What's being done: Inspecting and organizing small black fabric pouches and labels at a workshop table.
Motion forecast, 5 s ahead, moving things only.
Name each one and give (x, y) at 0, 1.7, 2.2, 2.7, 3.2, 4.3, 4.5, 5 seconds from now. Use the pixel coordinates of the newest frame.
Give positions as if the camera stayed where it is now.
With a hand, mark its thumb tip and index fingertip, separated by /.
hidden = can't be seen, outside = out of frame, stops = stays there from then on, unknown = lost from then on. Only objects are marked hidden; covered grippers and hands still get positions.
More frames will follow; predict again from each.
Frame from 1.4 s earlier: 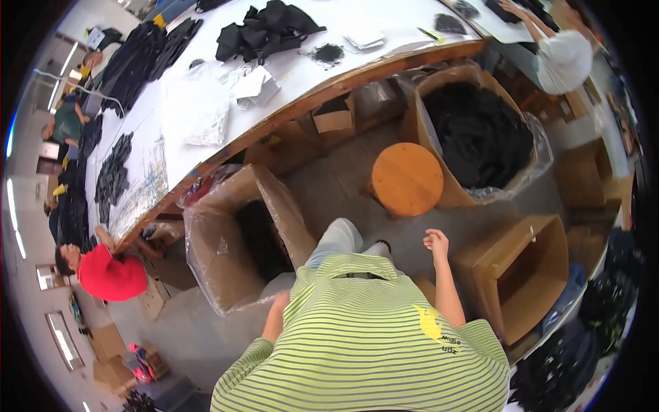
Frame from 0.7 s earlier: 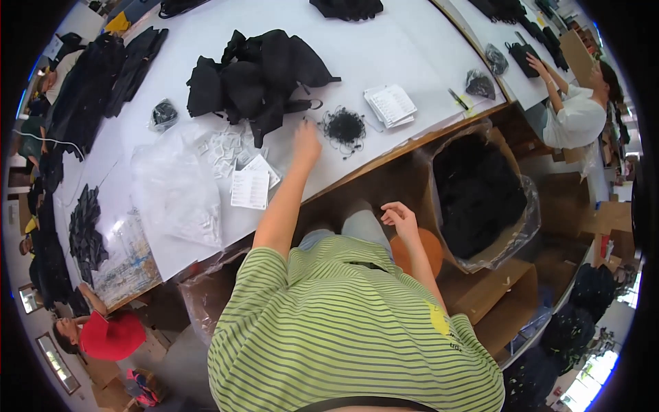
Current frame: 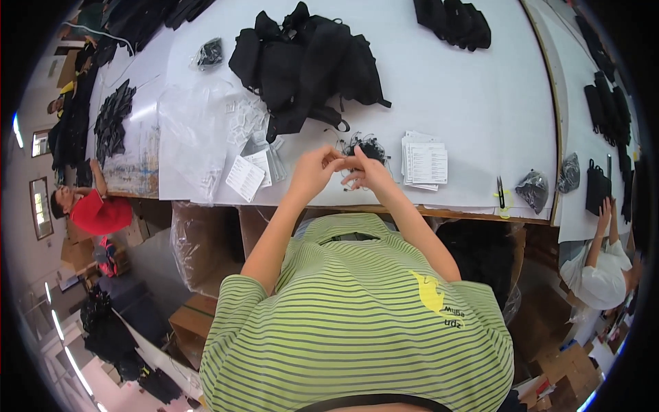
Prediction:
stack of white printed tags: (424, 162) (424, 162) (424, 162) (421, 161) (420, 159) (246, 169) (242, 170) (240, 172)
thin black tag string: (341, 158) (383, 174) (449, 170) (467, 181) hidden (384, 165) (388, 170) (373, 175)
left hand: (341, 160)/(338, 160) (255, 164)/(237, 170) (361, 154)/(349, 143) (406, 159)/(391, 144) (420, 166)/(398, 153) (248, 167)/(232, 164) (246, 169)/(223, 166) (233, 166)/(219, 165)
right hand: (351, 154)/(341, 160) (390, 159)/(383, 170) (480, 167)/(471, 169) (472, 180)/(462, 182) (436, 165)/(430, 169) (404, 154)/(401, 162) (406, 154)/(402, 163) (386, 167)/(382, 179)

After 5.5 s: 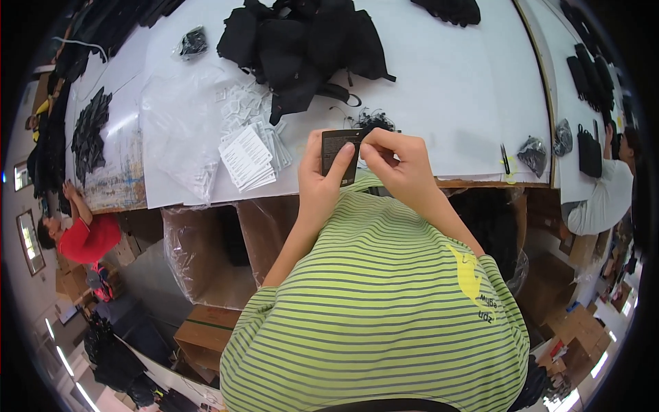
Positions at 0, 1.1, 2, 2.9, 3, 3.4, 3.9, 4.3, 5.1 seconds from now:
black zippered fabric pouch: (331, 91) (331, 91) (331, 91) (324, 85) (336, 90) (363, 116) (368, 137) (387, 167) (397, 159)
folded black and white hang tag: (340, 154) (353, 172) (371, 133) (373, 143) (373, 142) (371, 150) (367, 161) (401, 168) hidden
thin black tag string: (361, 138) (363, 143) (350, 116) (353, 119) (358, 120) (384, 137) (376, 138) (404, 141) (407, 146)
left hand: (350, 145)/(346, 136) (340, 146)/(349, 148) (338, 113)/(334, 114) (324, 110)/(317, 108) (343, 115)/(342, 109) (377, 141)/(375, 134) (355, 138)/(354, 138) (385, 145)/(381, 120) (404, 156)/(400, 119)
right hand: (366, 149)/(370, 153) (370, 148)/(372, 143) (364, 137)/(362, 135) (371, 134)/(372, 136) (370, 130)/(371, 130) (383, 142)/(383, 140) (390, 137)/(387, 134) (416, 137)/(416, 137) (412, 140)/(407, 146)

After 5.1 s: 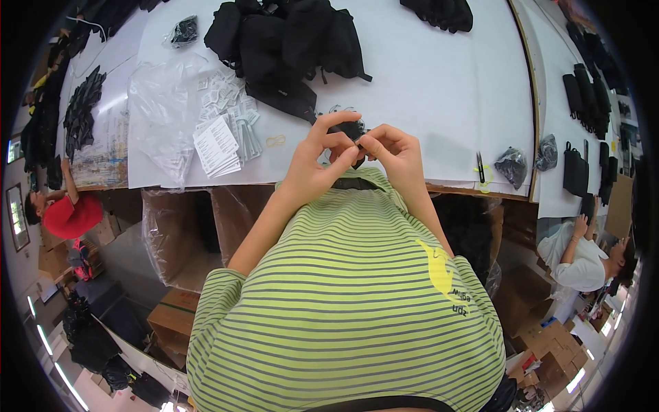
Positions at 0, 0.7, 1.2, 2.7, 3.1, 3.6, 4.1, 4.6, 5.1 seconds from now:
black zippered fabric pouch: (353, 157) (356, 165) (346, 154) (337, 171) (328, 170) (357, 153) (396, 148) (362, 140) (359, 145)
folded black and white hang tag: hidden hidden (378, 147) (354, 169) (351, 166) (380, 146) (430, 138) hidden hidden
thin black tag string: (357, 143) (356, 151) hidden (363, 164) (363, 160) (392, 142) hidden hidden hidden
plastic-lined cardboard box: (191, 237) (191, 237) (191, 237) (233, 242) (236, 241) (225, 232) stops
left hand: (353, 153)/(351, 116) (356, 155)/(348, 118) (226, 213)/(230, 215) (304, 224)/(302, 219) (291, 214)/(283, 214) (348, 152)/(353, 130) (371, 153)/(373, 147) (349, 160)/(364, 148) (348, 163)/(361, 152)
right hand: (364, 138)/(360, 144) (360, 148)/(361, 154) (385, 112)/(385, 123) (364, 147)/(367, 155) (367, 147)/(369, 154) (398, 133)/(395, 142) (423, 135)/(431, 131) (396, 153)/(397, 145) (392, 163)/(393, 154)

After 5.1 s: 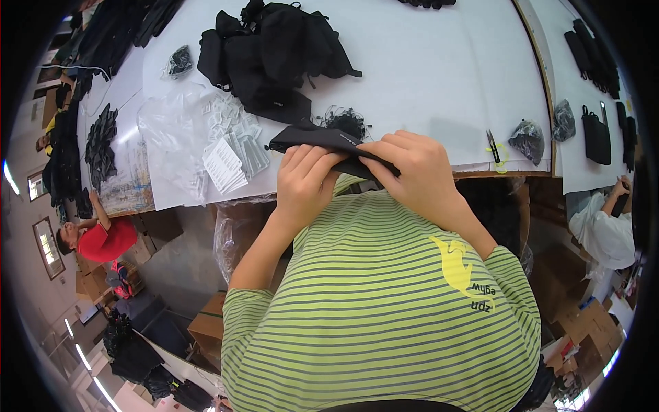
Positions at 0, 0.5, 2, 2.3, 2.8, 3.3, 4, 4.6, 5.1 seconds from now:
black zippered fabric pouch: (335, 148) (327, 153) (332, 189) (343, 158) (363, 175) (356, 161) (351, 173) (347, 131) (290, 127)
folded black and white hang tag: hidden hidden (420, 78) (419, 56) (375, 76) (379, 67) hidden hidden hidden
thin black tag string: hidden hidden (386, 104) (390, 71) (406, 102) (401, 100) hidden hidden hidden
small white desiccant packet: hidden hidden hidden hidden hidden hidden hidden (228, 105) (263, 111)
left hand: (332, 167)/(341, 154) (326, 177)/(330, 168) (326, 205)/(323, 192) (329, 186)/(317, 182) (348, 193)/(337, 183) (336, 186)/(328, 176) (329, 149)/(331, 144) (233, 105)/(225, 98) (253, 111)/(248, 105)
right hand: (371, 160)/(370, 151) (361, 163)/(361, 149) (418, 86)/(413, 80) (420, 57)/(413, 62) (386, 71)/(371, 88) (376, 72)/(381, 82) (376, 173)/(384, 159) (373, 149)/(387, 139) (314, 142)/(320, 132)

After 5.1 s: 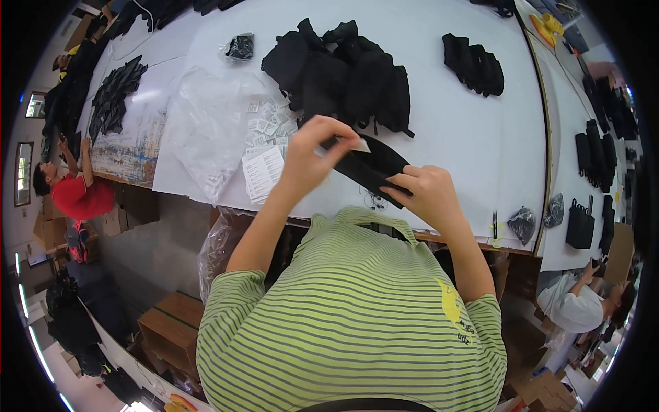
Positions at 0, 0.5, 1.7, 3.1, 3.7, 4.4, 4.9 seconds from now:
black zippered fabric pouch: (371, 168) (374, 173) (469, 208) (462, 179) (475, 147) (470, 151) (470, 151)
thin black tag string: hidden hidden hidden hidden hidden (354, 189) (378, 187)
left hand: (349, 140)/(347, 132) (351, 166)/(352, 145) (417, 170)/(412, 160) (387, 154)/(379, 139) (362, 164)/(357, 159) (354, 192)/(350, 188) (381, 197)/(377, 191)
right hand: (389, 189)/(397, 182) (382, 196)/(390, 186) (451, 145)/(454, 141) (442, 179)/(448, 166) (459, 156)/(461, 152) (425, 191)/(428, 180) (387, 190)/(384, 180)

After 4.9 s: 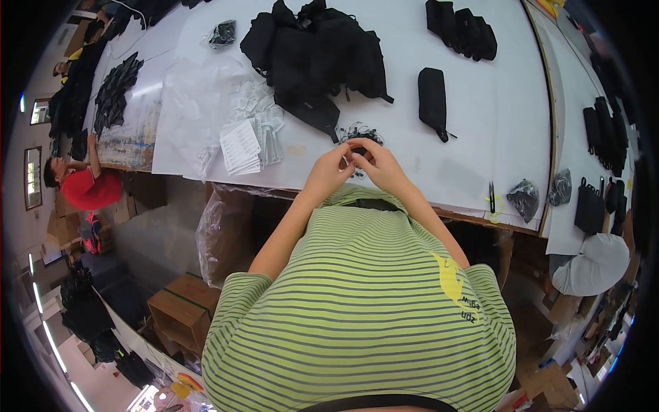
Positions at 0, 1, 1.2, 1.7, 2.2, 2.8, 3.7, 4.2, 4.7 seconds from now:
thin black tag string: (349, 152) (382, 144) (380, 141) (394, 131) (391, 126) (385, 134) (423, 124) (486, 115) (420, 144)
folded black and white hang tag: hidden (238, 140) (232, 142) (272, 122) (360, 145) (362, 167) (434, 93) (460, 113) (416, 128)
left hand: (354, 163)/(350, 157) (239, 142)/(218, 143) (242, 147)/(218, 147) (287, 123)/(266, 115) (372, 149)/(369, 140) (360, 134)/(370, 136) (398, 128)/(405, 143) (373, 143)/(366, 137) (338, 138)/(329, 138)
right hand: (358, 155)/(354, 144) (395, 140)/(394, 125) (396, 132)/(393, 127) (411, 121)/(409, 121) (386, 141)/(390, 139) (383, 145)/(386, 141) (464, 94)/(457, 93) (488, 118)/(482, 114) (430, 133)/(425, 136)

